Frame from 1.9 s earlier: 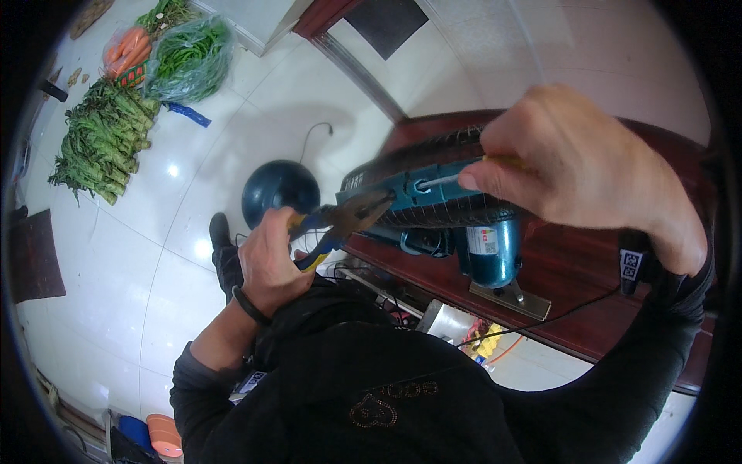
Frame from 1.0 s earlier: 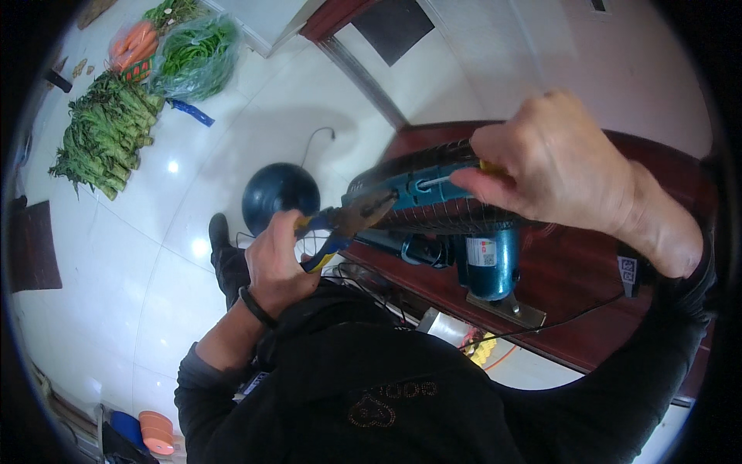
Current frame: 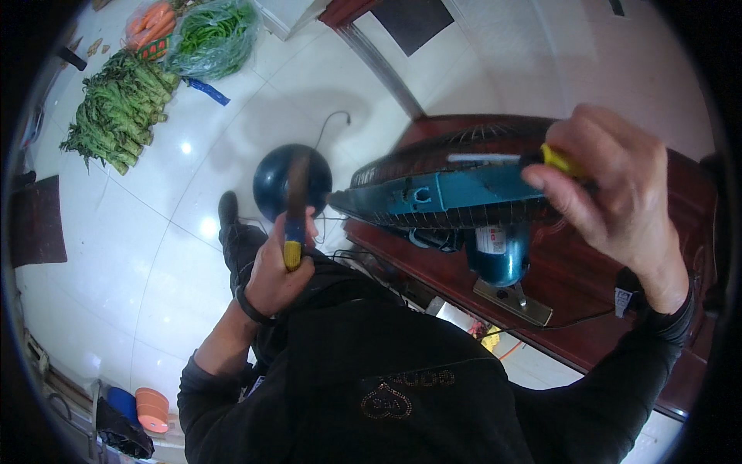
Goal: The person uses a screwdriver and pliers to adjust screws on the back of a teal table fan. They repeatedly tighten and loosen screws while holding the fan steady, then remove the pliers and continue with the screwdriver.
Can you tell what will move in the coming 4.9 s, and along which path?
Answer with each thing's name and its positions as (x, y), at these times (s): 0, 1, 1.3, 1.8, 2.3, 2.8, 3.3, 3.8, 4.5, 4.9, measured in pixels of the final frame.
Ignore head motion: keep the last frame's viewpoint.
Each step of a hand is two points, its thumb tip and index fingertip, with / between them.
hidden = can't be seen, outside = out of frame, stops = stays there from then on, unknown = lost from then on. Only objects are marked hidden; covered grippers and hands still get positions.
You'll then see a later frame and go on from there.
blue and yellow handled pliers: (296, 215) (338, 212) (339, 209) (339, 203) (342, 197) (335, 208) (332, 206) (333, 205) (335, 204) (339, 203)
yellow-handled screwdriver: (545, 159) (532, 179) (530, 173) (529, 168) (522, 170) (500, 182) (504, 161) (499, 161) (496, 161) (504, 164)
teal electric fan: (441, 209) (439, 219) (439, 214) (443, 205) (443, 202) (452, 200) (454, 199) stops
left hand: (307, 260)/(307, 210) (309, 232)/(302, 180) (308, 234)/(304, 178) (304, 225)/(309, 175) (301, 213)/(314, 172) (307, 221)/(316, 181) (307, 222)/(315, 183) (301, 222)/(316, 182) stops
right hand: (529, 183)/(558, 158) (516, 194)/(542, 173) (517, 187)/(541, 166) (517, 181)/(541, 161) (513, 183)/(537, 167) (506, 204)/(520, 172) (506, 180)/(523, 157) (502, 184)/(517, 166) (499, 185)/(510, 160) (504, 170)/(538, 174)

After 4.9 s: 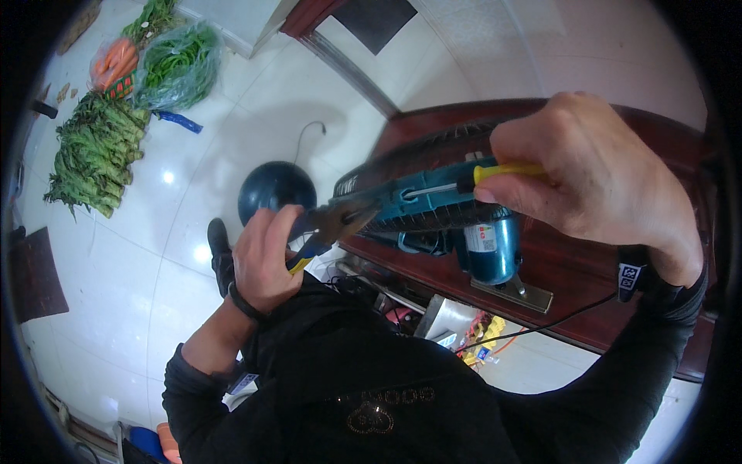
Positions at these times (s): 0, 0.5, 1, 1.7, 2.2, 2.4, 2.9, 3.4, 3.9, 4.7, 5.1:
blue and yellow handled pliers: (320, 227) (326, 224) (325, 218) (330, 210) (327, 204) (329, 206) (327, 209) (327, 208) (334, 202) (326, 184) (352, 178)
yellow-handled screwdriver: (480, 175) (482, 184) (475, 159) (475, 169) (480, 150) (473, 153) (463, 158) (476, 148) (471, 161) (520, 222) (545, 209)
teal electric fan: (431, 208) (426, 208) (429, 201) (430, 202) (426, 193) (430, 195) (426, 193) (429, 190) (433, 210) (428, 233) (437, 226)
left hand: (290, 247)/(296, 207) (303, 246)/(301, 208) (298, 241)/(298, 199) (315, 230)/(307, 194) (308, 227)/(303, 187) (305, 229)/(304, 187) (305, 234)/(302, 190) (299, 233)/(302, 190) (308, 236)/(305, 183) (352, 236)/(323, 180) (372, 229)/(338, 170)
right hand: (480, 184)/(518, 179) (481, 203)/(522, 187) (474, 173)/(508, 174) (465, 161)/(511, 179) (458, 160)/(501, 147) (462, 155)/(503, 148) (459, 150)/(499, 139) (456, 137)/(488, 133) (458, 184)/(509, 159) (506, 237)/(529, 220) (532, 212)/(551, 201)

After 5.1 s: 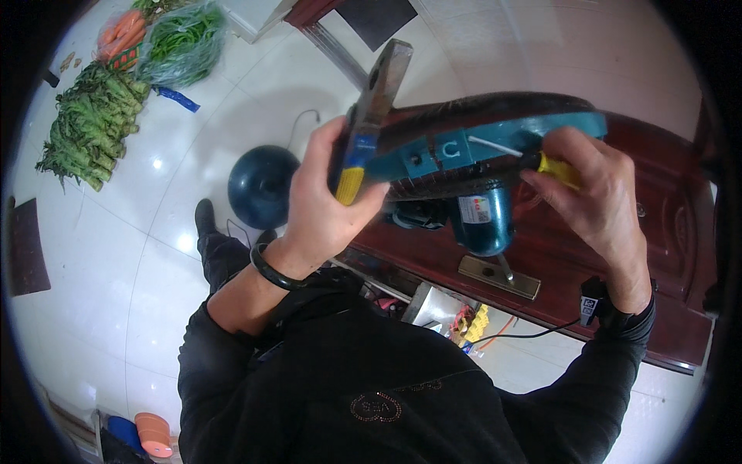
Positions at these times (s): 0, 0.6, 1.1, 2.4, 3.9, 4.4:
blue and yellow handled pliers: (365, 133) (405, 130) (430, 125) (348, 148) (372, 146) (372, 143)
yellow-handled screwdriver: (543, 164) (548, 161) (554, 172) (562, 128) (551, 130) (542, 127)
teal electric fan: (445, 176) (467, 183) (487, 188) (488, 166) (493, 165) (496, 165)
left hand: (378, 186)/(354, 122) (404, 192)/(384, 115) (421, 192)/(415, 101) (318, 194)/(340, 120) (309, 177)/(370, 90) (310, 182)/(364, 92)
right hand: (531, 168)/(548, 155) (526, 164)/(543, 134) (543, 161)/(562, 138) (546, 136)/(561, 112) (541, 135)/(557, 112) (535, 136)/(554, 112)

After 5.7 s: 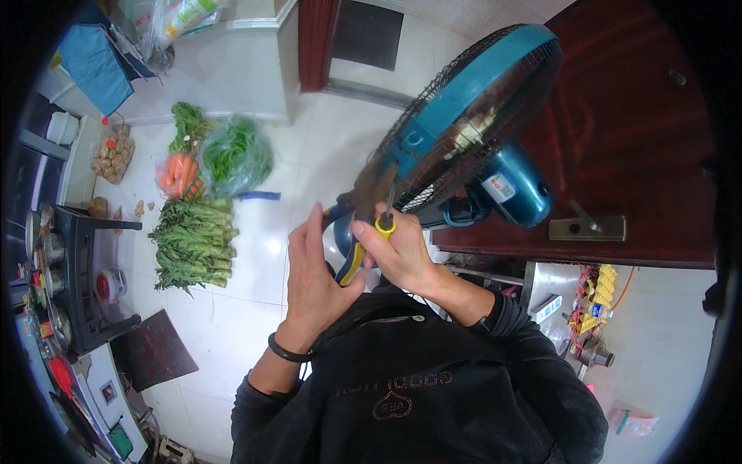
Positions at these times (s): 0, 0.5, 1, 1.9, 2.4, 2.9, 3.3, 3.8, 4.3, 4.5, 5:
blue and yellow handled pliers: (358, 216) (358, 214) (354, 209) (347, 195) (351, 211) (356, 216) (357, 217) (357, 218) (358, 223) (359, 222) (370, 209)
yellow-handled screwdriver: (385, 220) (388, 229) (384, 223) (511, 119) (463, 92) (453, 87) (458, 88) (466, 80) (469, 86) (459, 90) (461, 100)
teal electric fan: (460, 148) (460, 148) (461, 146) (452, 151) (442, 153) (443, 152) (443, 151) (446, 150) (446, 154) (441, 155) (441, 151)
left hand: (359, 269)/(315, 203) (355, 259)/(319, 204) (342, 244)/(318, 198) (326, 240)/(317, 196) (328, 246)/(322, 203) (331, 244)/(326, 202) (335, 243)/(330, 203) (336, 240)/(327, 202) (339, 239)/(330, 204) (337, 239)/(332, 203) (352, 235)/(336, 198)
right hand: (351, 225)/(356, 228) (351, 234)/(361, 232) (350, 228)/(357, 231) (509, 140)/(511, 121) (470, 104)/(466, 82) (463, 102)/(459, 84) (471, 106)/(472, 83) (463, 101)/(473, 81) (458, 99)/(483, 89) (454, 104)/(494, 87) (448, 103)/(491, 90)

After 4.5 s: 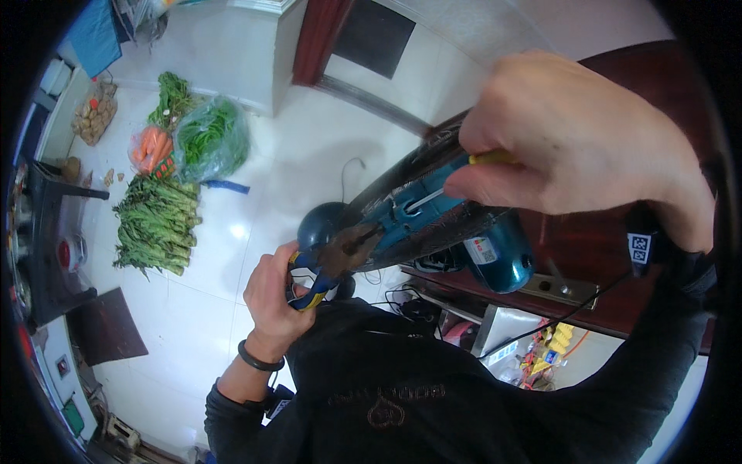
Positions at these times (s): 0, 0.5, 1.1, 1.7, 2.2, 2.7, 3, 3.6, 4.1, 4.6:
blue and yellow handled pliers: (321, 267) (335, 255) (326, 247) (333, 240) (346, 243) (312, 249) (332, 274) (326, 258) stops
yellow-handled screwdriver: (474, 164) (473, 179) (475, 172) (468, 140) (469, 158) (472, 178) (475, 184) (471, 167) (471, 157) (478, 160)
teal electric fan: (428, 225) (428, 223) (423, 212) (423, 207) (429, 211) (421, 235) (421, 242) (417, 235) (417, 222) (416, 221)
left hand: (295, 279)/(293, 244) (311, 277)/(299, 240) (304, 278)/(294, 236) (308, 272)/(299, 228) (321, 272)/(310, 231) (310, 282)/(292, 233) (312, 297)/(299, 254) (295, 294)/(285, 241) (295, 286)/(288, 229) (305, 294)/(300, 234)
right hand: (462, 182)/(517, 170) (456, 183)/(512, 172) (443, 167)/(483, 162) (436, 160)/(477, 135) (447, 143)/(497, 123) (451, 193)/(501, 159) (463, 210)/(510, 182) (457, 190)/(494, 170) (461, 187)/(498, 158) (468, 177)/(503, 153)

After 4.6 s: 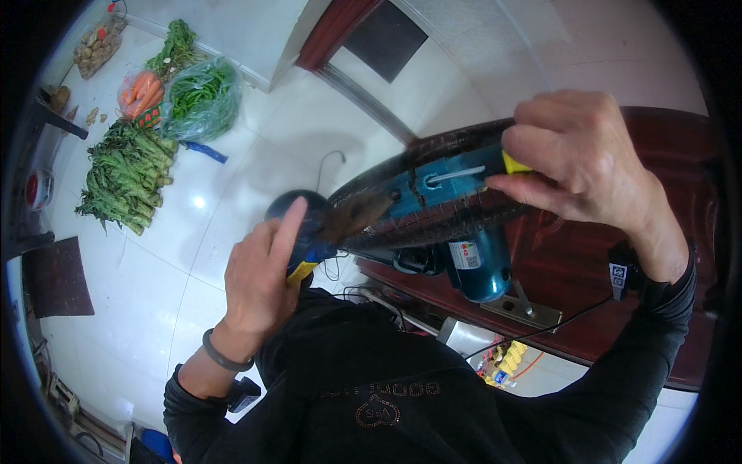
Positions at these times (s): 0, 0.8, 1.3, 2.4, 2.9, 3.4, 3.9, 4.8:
blue and yellow handled pliers: (320, 232) (320, 224) (320, 227) (317, 229) (325, 221) (326, 215) (329, 212) (336, 210)
yellow-handled screwdriver: (507, 164) (510, 165) (488, 172) (487, 178) (500, 158) (485, 157) (486, 148) (518, 146)
teal electric fan: (432, 209) (435, 213) (441, 211) (442, 207) (436, 200) (440, 199) (445, 194) (459, 190)
left hand: (284, 271)/(301, 202) (272, 258)/(289, 188) (268, 240)/(297, 190) (271, 236)/(300, 191) (284, 246)/(303, 191) (288, 246)/(308, 187) (287, 238)/(310, 182) (284, 233)/(315, 176)
right hand: (494, 176)/(531, 163) (497, 180)/(534, 165) (485, 165)/(524, 176) (486, 176)/(524, 172) (468, 159)/(500, 137) (486, 154)/(520, 147) (486, 124)/(518, 127) (511, 144)/(547, 165)

